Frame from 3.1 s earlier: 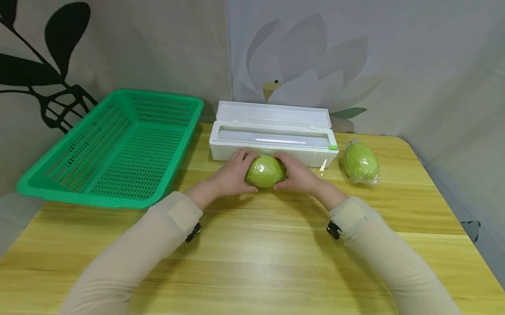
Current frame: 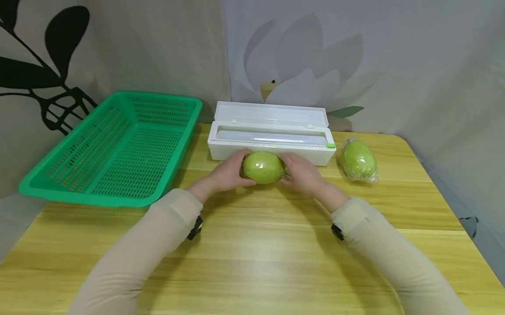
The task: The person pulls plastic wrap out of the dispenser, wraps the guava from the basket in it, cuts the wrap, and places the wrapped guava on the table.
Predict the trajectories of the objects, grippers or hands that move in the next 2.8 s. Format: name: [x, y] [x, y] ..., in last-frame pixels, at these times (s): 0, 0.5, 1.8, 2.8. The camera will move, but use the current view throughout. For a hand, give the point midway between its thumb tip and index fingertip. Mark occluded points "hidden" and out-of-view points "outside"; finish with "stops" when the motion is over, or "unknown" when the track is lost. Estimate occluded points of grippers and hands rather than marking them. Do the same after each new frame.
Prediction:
clear plastic wrap sheet: [265, 164] [266, 163] [267, 166] [290, 178]

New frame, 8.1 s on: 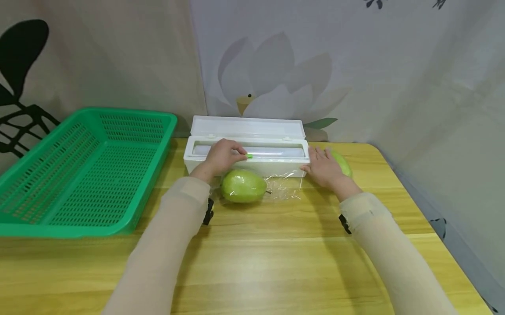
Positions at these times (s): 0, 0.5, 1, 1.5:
small green cutter slider: [249, 156] [232, 154] [222, 153] hidden
left hand: [242, 157] [225, 155] [215, 154] unknown

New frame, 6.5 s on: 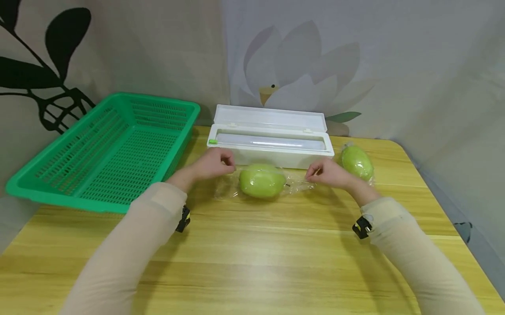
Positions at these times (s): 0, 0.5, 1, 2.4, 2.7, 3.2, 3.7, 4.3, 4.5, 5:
green guava: [262, 181] [262, 181] hidden [265, 182] [265, 183] [265, 185] [265, 185] [269, 189] [271, 189] [275, 190]
clear plastic wrap sheet: [268, 179] [267, 182] [259, 186] [276, 182] [278, 184] [276, 183] [275, 182] [274, 185] [275, 186] [270, 191]
left hand: [229, 169] [230, 176] [232, 180] [258, 168] [261, 169] [261, 172] [260, 172] [261, 175] [264, 176] [267, 176]

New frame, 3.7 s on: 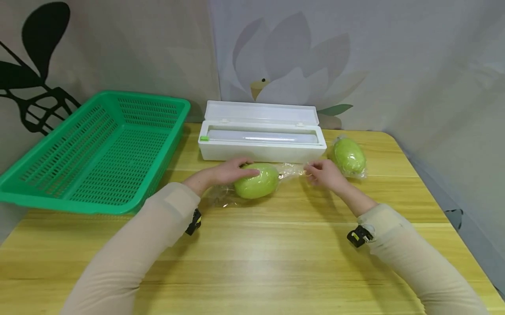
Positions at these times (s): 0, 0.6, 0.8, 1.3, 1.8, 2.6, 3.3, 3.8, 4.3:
green guava: [256, 181] [260, 185] [263, 185] [266, 186] [265, 185] [266, 187] [268, 191] stops
clear plastic wrap sheet: [267, 178] [268, 181] [268, 182] [263, 187] [261, 188] [258, 194] [263, 205] [267, 207] [270, 204]
left hand: [253, 169] [254, 171] [256, 172] [260, 172] [259, 171] [244, 175] [259, 172] [253, 187] [256, 219]
right hand: [301, 169] [300, 164] [300, 159] [278, 162] [272, 164] [269, 173] [271, 180] [273, 182] [276, 182]

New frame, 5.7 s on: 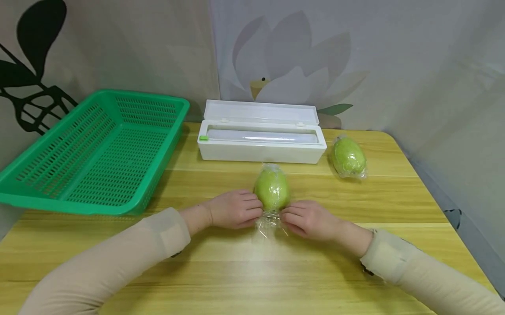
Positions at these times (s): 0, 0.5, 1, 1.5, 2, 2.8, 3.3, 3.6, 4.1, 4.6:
clear plastic wrap sheet: [271, 201] [271, 198] [271, 195] [271, 193] [272, 192] [272, 190] [272, 191] [273, 191] [275, 190] [278, 190]
left hand: [254, 217] [255, 219] [258, 215] [260, 213] [261, 204] [267, 182] [268, 184] [266, 179] [258, 177] [261, 177]
right hand: [278, 220] [275, 221] [278, 213] [279, 211] [276, 210] [275, 193] [272, 190] [276, 189] [280, 184] [282, 181]

